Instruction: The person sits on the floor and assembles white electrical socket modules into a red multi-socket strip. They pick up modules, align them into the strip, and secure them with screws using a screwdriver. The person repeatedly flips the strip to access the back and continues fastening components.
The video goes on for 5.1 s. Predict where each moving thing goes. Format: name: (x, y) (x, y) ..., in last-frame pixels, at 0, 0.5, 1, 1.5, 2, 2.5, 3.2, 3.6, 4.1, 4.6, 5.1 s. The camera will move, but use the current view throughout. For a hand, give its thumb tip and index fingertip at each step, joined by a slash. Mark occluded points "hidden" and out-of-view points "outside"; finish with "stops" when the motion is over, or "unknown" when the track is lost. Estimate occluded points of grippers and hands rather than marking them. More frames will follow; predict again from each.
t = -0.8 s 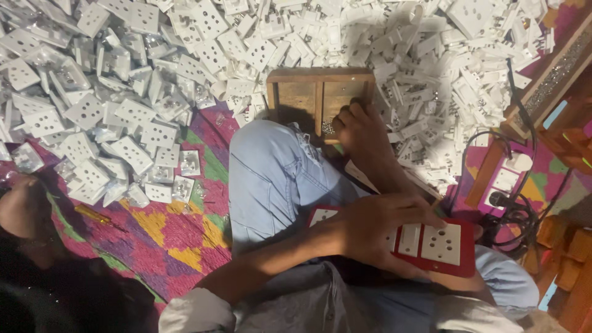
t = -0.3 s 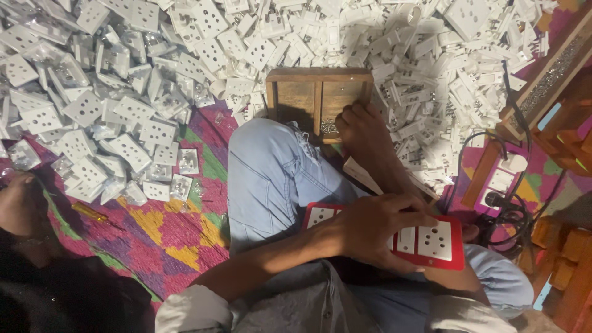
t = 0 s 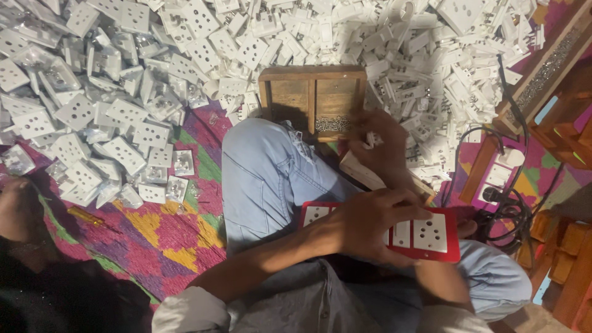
red multi-socket strip: (380, 230) (375, 221) (359, 208) (360, 206) (361, 206) (361, 207) (364, 208) (372, 207) (394, 204) (316, 136) (319, 136)
left hand: (410, 265)/(428, 215) (410, 251)/(418, 204) (382, 226)/(400, 191) (385, 225)/(410, 195) (388, 226)/(411, 193) (391, 224)/(414, 194) (392, 225)/(414, 195) (383, 220)/(422, 210) (412, 205)/(430, 168) (283, 106)/(320, 83) (294, 115)/(324, 80)
right hand: (351, 137)/(359, 130) (461, 177)/(476, 165) (442, 220)/(445, 212) (417, 220)/(421, 213) (415, 220)/(419, 214) (413, 217)/(418, 211) (410, 213)/(425, 201) (426, 213)/(434, 204) (449, 201)/(442, 194) (325, 104)/(337, 88) (345, 138)/(357, 103)

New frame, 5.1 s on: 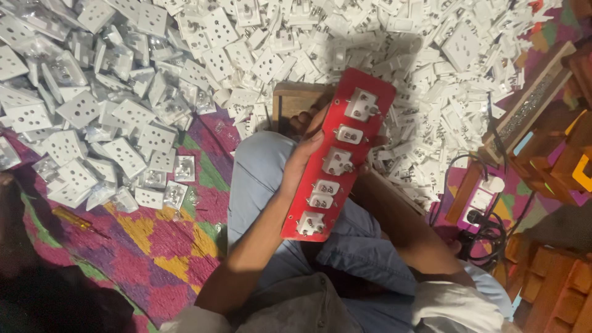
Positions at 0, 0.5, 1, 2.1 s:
red multi-socket strip: (339, 155) (339, 158) (365, 181) (383, 220)
left hand: (319, 134)/(346, 104) (322, 135)/(343, 101) (366, 167)/(380, 132) (401, 210)/(410, 184)
right hand: (364, 159)/(378, 128) (362, 157)/(370, 115) (414, 164)/(416, 161) (430, 200)/(441, 198)

